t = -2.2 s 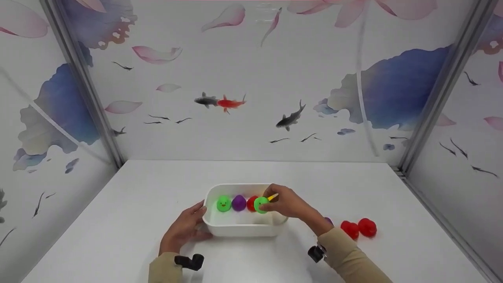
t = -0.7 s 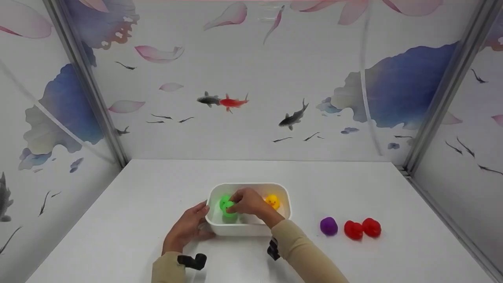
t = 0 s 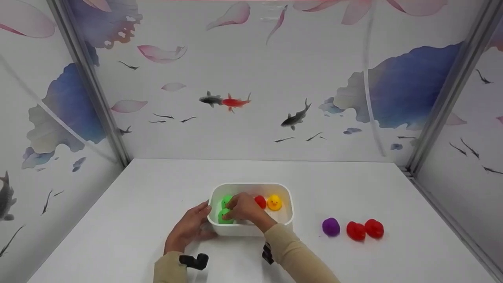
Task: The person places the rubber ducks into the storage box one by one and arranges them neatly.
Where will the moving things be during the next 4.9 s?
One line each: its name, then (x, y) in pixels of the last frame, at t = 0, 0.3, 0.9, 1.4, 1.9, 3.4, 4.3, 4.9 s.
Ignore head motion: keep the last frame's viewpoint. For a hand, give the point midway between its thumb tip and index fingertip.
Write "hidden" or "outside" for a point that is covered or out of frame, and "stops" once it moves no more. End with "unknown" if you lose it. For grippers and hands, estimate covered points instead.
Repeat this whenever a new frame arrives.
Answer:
purple rubber duck: (331, 227) (331, 227) (331, 227) (331, 227) (331, 227) (330, 227) (321, 205) (296, 184)
right hand: (228, 212) (229, 211) (253, 208) (280, 211) (310, 207) (331, 223) (323, 201) (298, 183)

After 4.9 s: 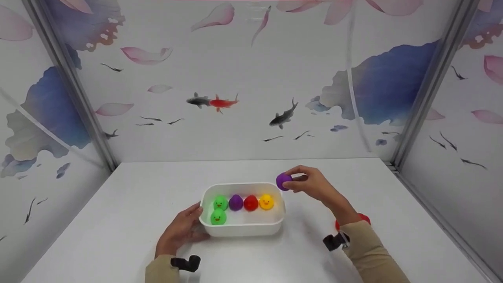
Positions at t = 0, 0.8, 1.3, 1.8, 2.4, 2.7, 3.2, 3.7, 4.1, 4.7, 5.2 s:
purple rubber duck: (284, 182) (245, 198) (238, 205) (234, 212) stops
right hand: (287, 181) (247, 195) (240, 203) (235, 209) (235, 211) (238, 209) (262, 204) (300, 202) (330, 197) (346, 204) (348, 218)

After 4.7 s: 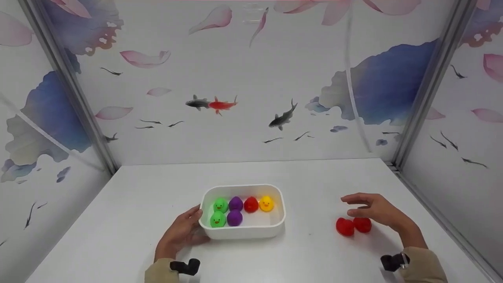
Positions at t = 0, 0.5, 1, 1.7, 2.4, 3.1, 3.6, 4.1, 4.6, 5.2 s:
red rubber duck: (345, 226) (345, 226) (344, 226) (340, 213) (320, 208) (300, 204) (273, 197) (254, 197) (251, 206) (252, 214)
right hand: (347, 205) (349, 219) (348, 223) (343, 210) (324, 204) (303, 200) (276, 196) (256, 196) (253, 204) (255, 212)

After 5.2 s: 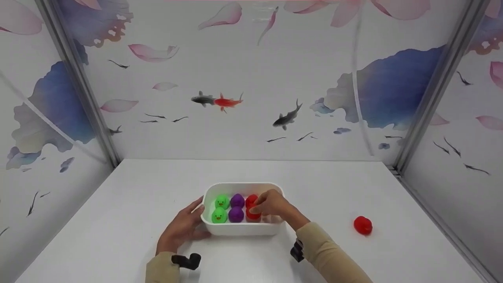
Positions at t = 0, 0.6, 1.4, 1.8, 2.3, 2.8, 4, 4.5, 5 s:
red rubber duck: (363, 226) (363, 226) (363, 226) (363, 226) (363, 226) (363, 226) (362, 224) (360, 215) (351, 204)
right hand: (256, 209) (254, 212) (294, 193) (342, 186) (363, 195) (367, 208) (366, 223) (362, 214) (354, 203)

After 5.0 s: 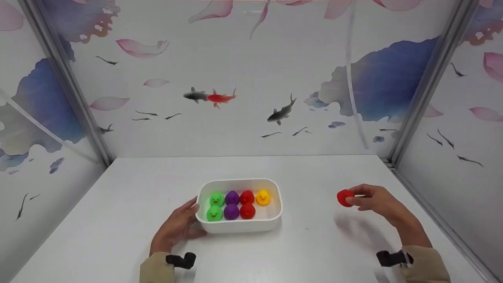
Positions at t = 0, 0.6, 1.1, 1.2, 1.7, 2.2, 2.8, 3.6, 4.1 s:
red rubber duck: (346, 198) (331, 199) (309, 199) (303, 199) (284, 200) (270, 197) (267, 207) (264, 211) (265, 211)
right hand: (349, 197) (333, 197) (311, 198) (305, 198) (286, 199) (272, 196) (269, 205) stops

